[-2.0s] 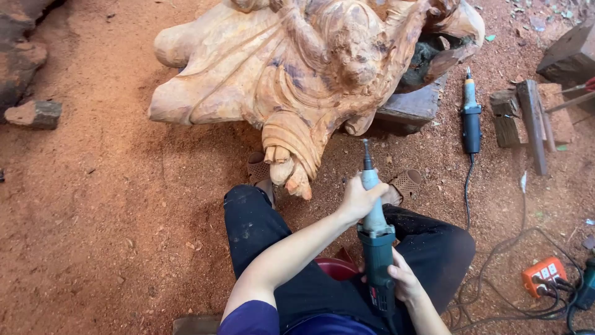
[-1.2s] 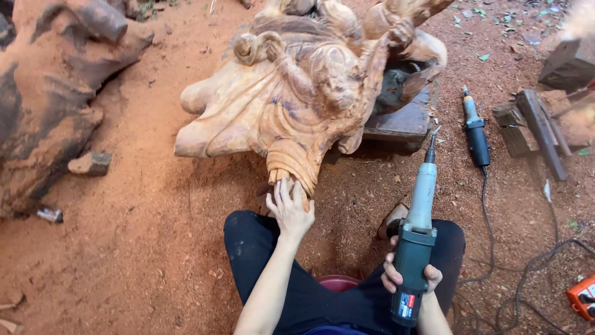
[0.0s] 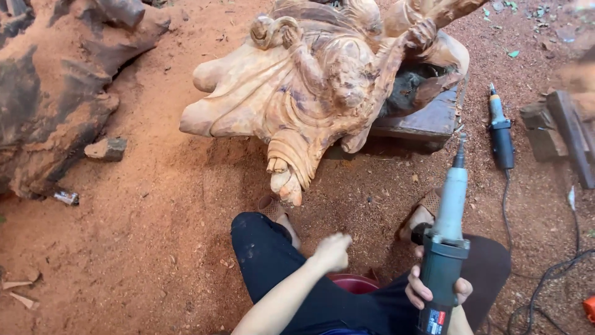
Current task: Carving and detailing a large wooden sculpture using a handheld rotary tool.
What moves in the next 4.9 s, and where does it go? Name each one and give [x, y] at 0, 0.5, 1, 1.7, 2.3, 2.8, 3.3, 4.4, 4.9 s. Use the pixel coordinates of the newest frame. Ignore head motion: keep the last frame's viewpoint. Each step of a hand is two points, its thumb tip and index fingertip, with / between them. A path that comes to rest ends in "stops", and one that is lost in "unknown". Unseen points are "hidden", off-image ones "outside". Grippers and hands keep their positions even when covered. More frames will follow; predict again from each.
teal and grey rotary die grinder with red label: [445, 248] [531, 176] [465, 210] [404, 198] [401, 182] [398, 181] [394, 182] [380, 177] [377, 175]
left hand: [341, 254]/[346, 246] [368, 253]/[357, 256] [385, 207]/[380, 211] [393, 141]/[400, 134] [379, 127]/[378, 130] [374, 128]/[375, 126] [373, 129]/[374, 125] [367, 128]/[363, 134] [359, 128]/[354, 134]
right hand: [459, 284]/[420, 253] [519, 215]/[479, 184] [480, 245]/[439, 218] [421, 206]/[407, 179] [416, 176]/[397, 183] [414, 169]/[384, 200] [408, 168]/[378, 202] [392, 165]/[362, 179] [396, 167]/[364, 200]

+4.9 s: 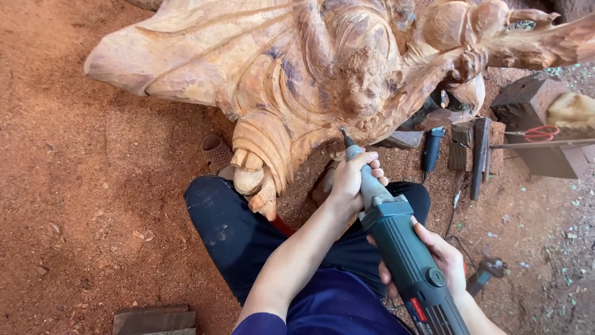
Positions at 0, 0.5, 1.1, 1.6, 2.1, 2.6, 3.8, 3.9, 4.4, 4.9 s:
teal and grey rotary die grinder with red label: [390, 221] [389, 221] [387, 222] [378, 223] [384, 228] [386, 233] [382, 229] [384, 224] [387, 217] [390, 220]
left hand: [377, 154]/[366, 155] [375, 155]/[369, 161] [373, 154]/[367, 161] [361, 156]/[356, 157] [368, 162]/[360, 151] [370, 166]/[359, 150] [354, 176]/[349, 181] [351, 168]/[347, 175] [345, 167]/[343, 177] [351, 170]/[344, 176]
right hand: [420, 224]/[369, 241] [417, 225]/[368, 241] [415, 225]/[368, 241] [399, 227]/[380, 200] [408, 236]/[384, 210] [410, 240]/[387, 213] [422, 291]/[416, 242] [429, 284]/[416, 233] [443, 272]/[422, 222] [440, 271]/[422, 222]

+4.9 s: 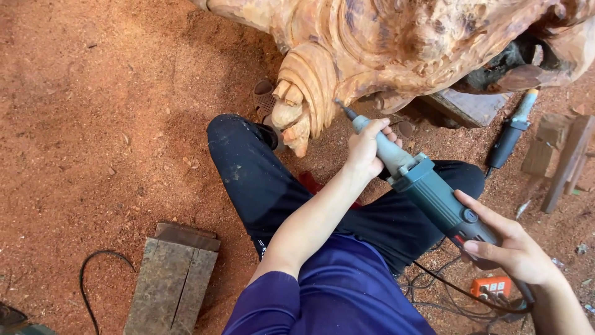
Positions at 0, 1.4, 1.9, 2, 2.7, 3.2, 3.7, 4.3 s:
teal and grey rotary die grinder with red label: [421, 181] [381, 186] [390, 188] [392, 190] [388, 194] stops
left hand: [390, 120]/[381, 126] [341, 151]/[345, 150] [344, 149]/[333, 127] [346, 151]/[334, 128] [348, 155]/[339, 133] [356, 154]/[341, 133] [353, 155]/[348, 142] [353, 155]/[348, 141]
right hand: [465, 247]/[459, 193] [378, 214]/[352, 166] [382, 214]/[357, 165] [384, 215]/[358, 166] [383, 216]/[365, 170] [380, 218]/[366, 173] stops

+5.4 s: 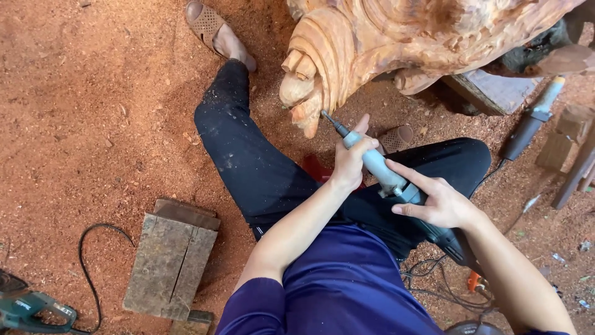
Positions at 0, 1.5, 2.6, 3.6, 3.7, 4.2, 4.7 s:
teal and grey rotary die grinder with red label: [407, 192] [416, 185] [427, 181] [423, 180] [423, 174] [424, 176] [420, 163]
left hand: [384, 141]/[383, 140] [378, 139]/[378, 120] [385, 133]/[388, 112] [382, 130]/[383, 116] [383, 121]/[383, 104] [379, 132]/[384, 114] [384, 109]/[384, 96]
right hand: [394, 211]/[388, 161] [409, 206]/[395, 155] [415, 202]/[402, 149] [410, 201]/[394, 150] [409, 196]/[396, 144] [412, 199]/[396, 147] [401, 183]/[393, 129]

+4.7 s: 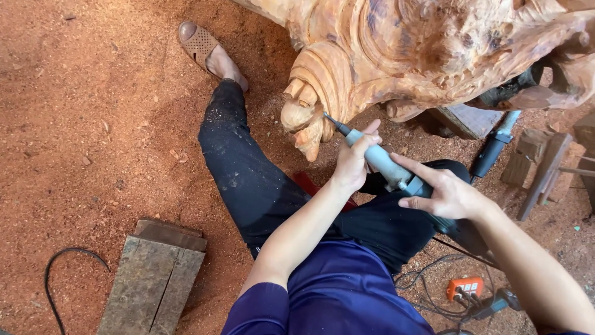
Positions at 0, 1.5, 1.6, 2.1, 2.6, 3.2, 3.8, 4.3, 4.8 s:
teal and grey rotary die grinder with red label: [416, 187] [391, 197] [389, 196] [388, 197] [386, 197] [383, 195] [386, 197] [383, 196] [390, 200]
left hand: [382, 137]/[379, 124] [418, 143]/[410, 140] [416, 141]/[401, 129] [416, 144]/[407, 134] [408, 143]/[397, 126] [403, 146]/[396, 126] [406, 148]/[397, 127] [400, 146]/[398, 129] [411, 151]/[400, 130]
right hand: [400, 206]/[391, 155] [376, 204]/[403, 167] [374, 201]/[402, 165] [374, 201]/[402, 166] [372, 201]/[398, 164] [370, 203]/[392, 168] [371, 206]/[390, 170] [370, 205]/[390, 168] [378, 207]/[400, 173]

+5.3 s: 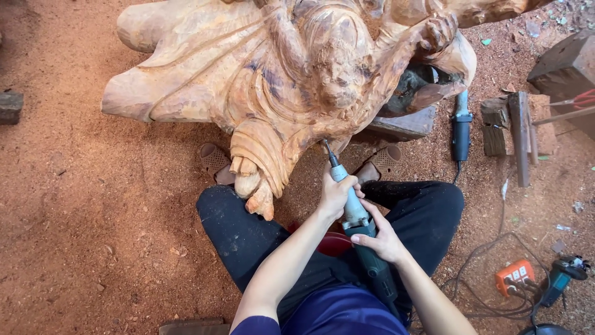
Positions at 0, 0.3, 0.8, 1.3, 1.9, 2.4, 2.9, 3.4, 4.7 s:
teal and grey rotary die grinder with red label: [359, 226] [362, 227] [361, 227] [363, 228] [375, 232] [369, 227] stops
left hand: [355, 179]/[342, 161] [359, 179]/[348, 163] [359, 179]/[345, 162] [362, 181]/[348, 159] [369, 179]/[367, 177] [369, 172]/[352, 149] [365, 173]/[349, 147] [365, 172]/[352, 148] [368, 175]/[355, 167]
right hand: [352, 238]/[358, 199] [355, 238]/[362, 200] [350, 243]/[356, 203] [357, 238]/[364, 201] [368, 246]/[371, 203] [362, 238]/[371, 200] [361, 238]/[370, 200] [362, 236]/[369, 199] [362, 240]/[372, 203]

